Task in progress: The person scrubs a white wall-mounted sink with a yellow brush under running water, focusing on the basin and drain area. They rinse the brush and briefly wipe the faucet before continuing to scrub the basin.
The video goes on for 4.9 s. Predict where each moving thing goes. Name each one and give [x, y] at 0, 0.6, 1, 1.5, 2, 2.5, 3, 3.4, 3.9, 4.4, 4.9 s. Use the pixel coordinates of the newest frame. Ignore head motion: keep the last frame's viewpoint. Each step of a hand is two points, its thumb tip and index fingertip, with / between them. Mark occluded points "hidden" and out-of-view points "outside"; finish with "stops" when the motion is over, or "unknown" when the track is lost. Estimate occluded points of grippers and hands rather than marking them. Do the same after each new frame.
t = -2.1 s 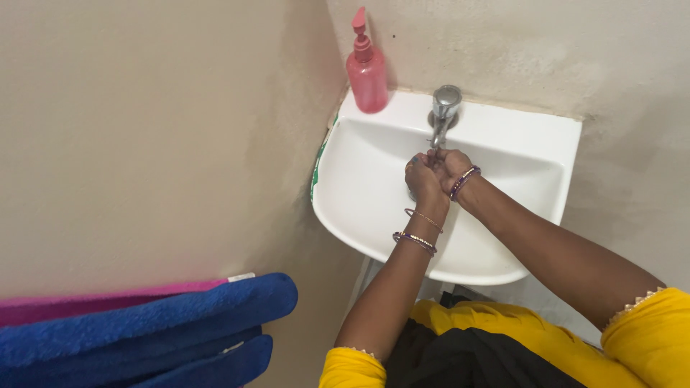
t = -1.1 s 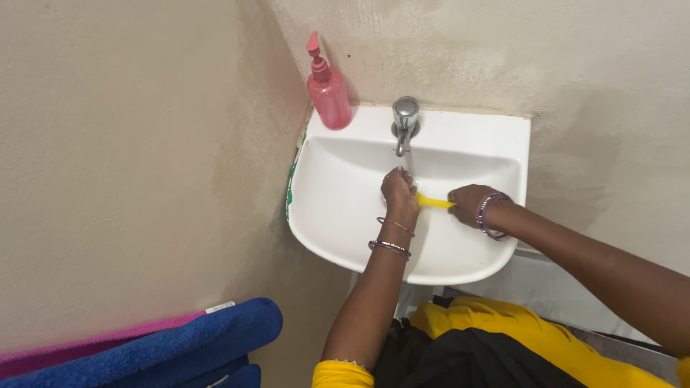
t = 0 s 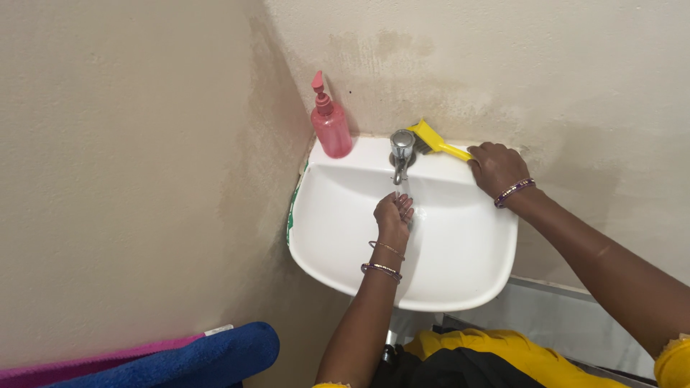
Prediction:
left hand: [392, 195]/[398, 194] [392, 194]/[398, 191] [387, 197]/[393, 190] [406, 190]/[414, 186] [440, 195]/[448, 191] [381, 198]/[393, 193] [435, 186]/[445, 183] [467, 246]/[472, 259] [392, 198]/[406, 198] [385, 190]/[392, 186] [386, 190]/[392, 184]
right hand: [470, 162]/[470, 152] [401, 187]/[394, 190] [402, 191]/[391, 193] [420, 185]/[409, 187] [443, 192]/[435, 189] [393, 191]/[384, 194] [446, 181]/[435, 186] [469, 234]/[473, 249] [405, 189]/[397, 197] [400, 183]/[389, 187] [397, 184]/[388, 186]

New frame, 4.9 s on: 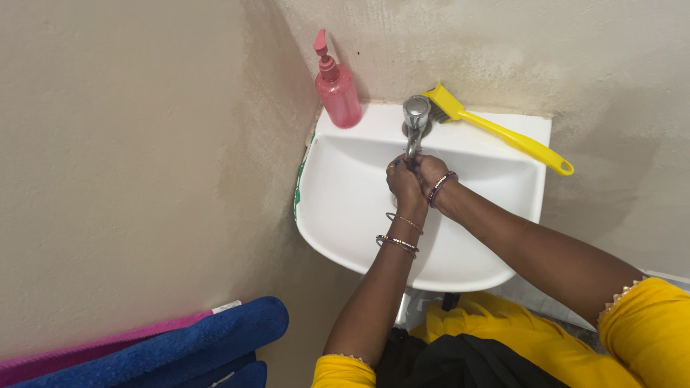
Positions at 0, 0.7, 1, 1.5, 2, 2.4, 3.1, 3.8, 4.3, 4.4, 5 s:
left hand: [401, 162]/[407, 156] [373, 217]/[370, 223] [411, 215]/[411, 222] [399, 166]/[405, 166] [395, 169]/[406, 166] [405, 175]/[412, 171] [417, 176]/[425, 171] [393, 172]/[402, 165] [415, 156]/[426, 151] [413, 127]/[424, 124] [390, 109]/[396, 108]
right hand: [413, 156]/[402, 158] [375, 216]/[373, 233] [414, 213]/[412, 218] [406, 166]/[398, 171] [406, 165]/[398, 169] [412, 169]/[404, 175] [422, 172]/[420, 177] [409, 162]/[399, 164] [434, 147]/[423, 151] [431, 117]/[419, 121] [403, 116]/[397, 101]

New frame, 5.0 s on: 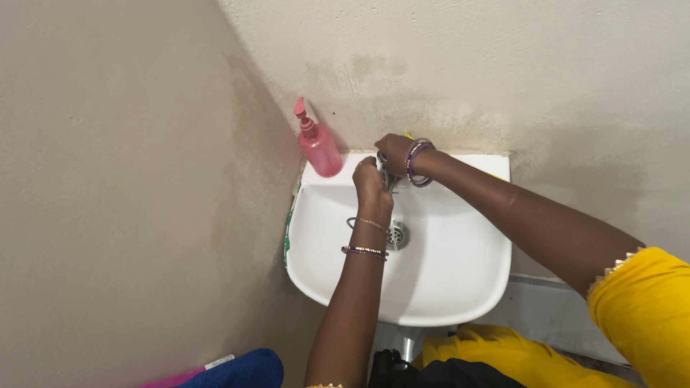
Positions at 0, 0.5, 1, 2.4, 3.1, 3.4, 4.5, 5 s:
yellow scrub brush: [442, 157] [442, 157] hidden [455, 172] [457, 200] [450, 209] [482, 218] [542, 215]
left hand: [373, 158]/[379, 157] [382, 164]/[386, 160] [390, 158]/[388, 159] [434, 177]/[428, 161] [462, 219]/[478, 222] [451, 227]/[484, 226] [481, 217]/[515, 224] [527, 212]/[562, 212]
right hand: [385, 163]/[380, 150] [390, 167]/[387, 157] [397, 166]/[381, 155] [456, 183]/[459, 166] [467, 213]/[478, 209] [458, 224]/[471, 216] [492, 229]/[500, 223] [538, 221]/[540, 219]

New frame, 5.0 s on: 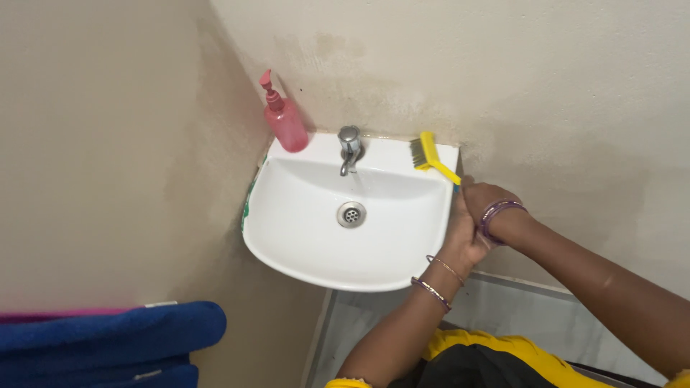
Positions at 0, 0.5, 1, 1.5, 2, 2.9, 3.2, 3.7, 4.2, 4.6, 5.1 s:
yellow scrub brush: [456, 180] [445, 136] [475, 143] [454, 139] [496, 187] [464, 201] [434, 233] [391, 229] [374, 233] [364, 229] [364, 236]
left hand: [457, 185]/[491, 189] [452, 150]/[479, 144] [508, 143]/[520, 148] [487, 140]/[494, 144] [551, 199]/[547, 206] [493, 200]/[512, 204] [451, 224]/[477, 219] [402, 219]/[434, 221] [395, 224]/[420, 233] [381, 223]/[398, 225] [384, 232]/[398, 233]
right hand: [467, 195]/[471, 194] [465, 155]/[453, 130] [485, 152]/[491, 144] [461, 142]/[474, 151] [509, 205]/[502, 182] [476, 204]/[493, 222] [437, 230]/[450, 235] [397, 240]/[406, 237] [379, 240]/[384, 235] [363, 234]/[369, 226] [364, 245]/[363, 230]

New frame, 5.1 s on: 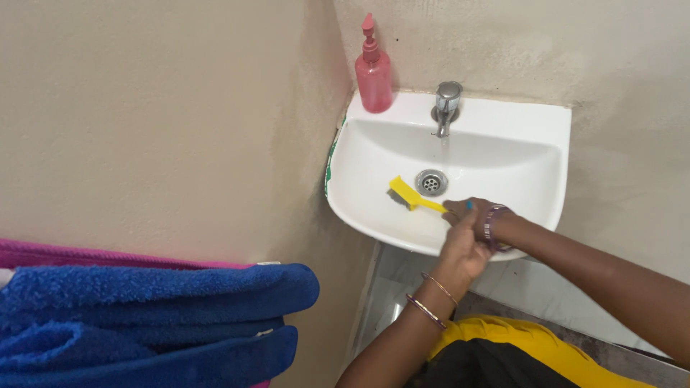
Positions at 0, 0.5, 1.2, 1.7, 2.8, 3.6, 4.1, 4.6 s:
yellow scrub brush: [443, 209] [439, 208] [441, 188] [442, 189] [456, 190] [466, 184] [482, 182] [482, 174]
left hand: [472, 205]/[481, 207] [463, 209]/[471, 212] [457, 190]/[469, 195] [463, 190]/[470, 194] [478, 186]/[486, 190] [488, 179]/[494, 186] [500, 182]/[507, 188] [496, 181]/[506, 185]
right hand: [446, 218]/[440, 203] [441, 216]/[441, 210] [441, 200]/[447, 197] [445, 198]/[445, 192] [476, 209]/[462, 187] [485, 203]/[473, 182] [494, 199]/[491, 185] [493, 193]/[491, 179]

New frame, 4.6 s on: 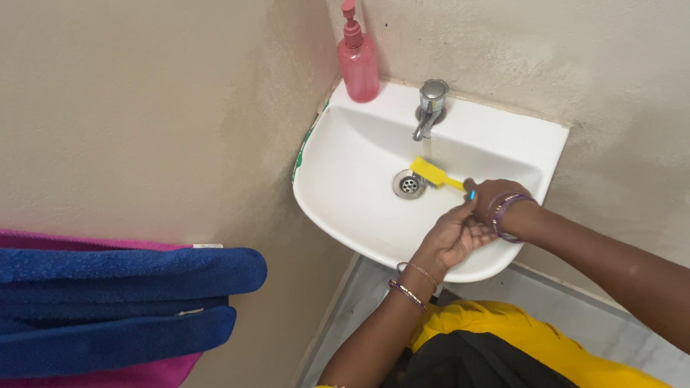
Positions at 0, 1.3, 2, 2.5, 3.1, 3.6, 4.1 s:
yellow scrub brush: [463, 186] [450, 198] [447, 191] [454, 198] [452, 189] [451, 183] [446, 192]
left hand: [472, 196]/[486, 202] [464, 198]/[462, 195] [456, 189]/[473, 195] [469, 197]/[476, 204] [451, 203]/[467, 207] stops
right hand: [468, 207]/[472, 193] [469, 223]/[463, 201] [472, 219]/[473, 208] [471, 225]/[468, 206] [456, 200]/[459, 191] [453, 194]/[461, 188] [455, 207]/[455, 195]

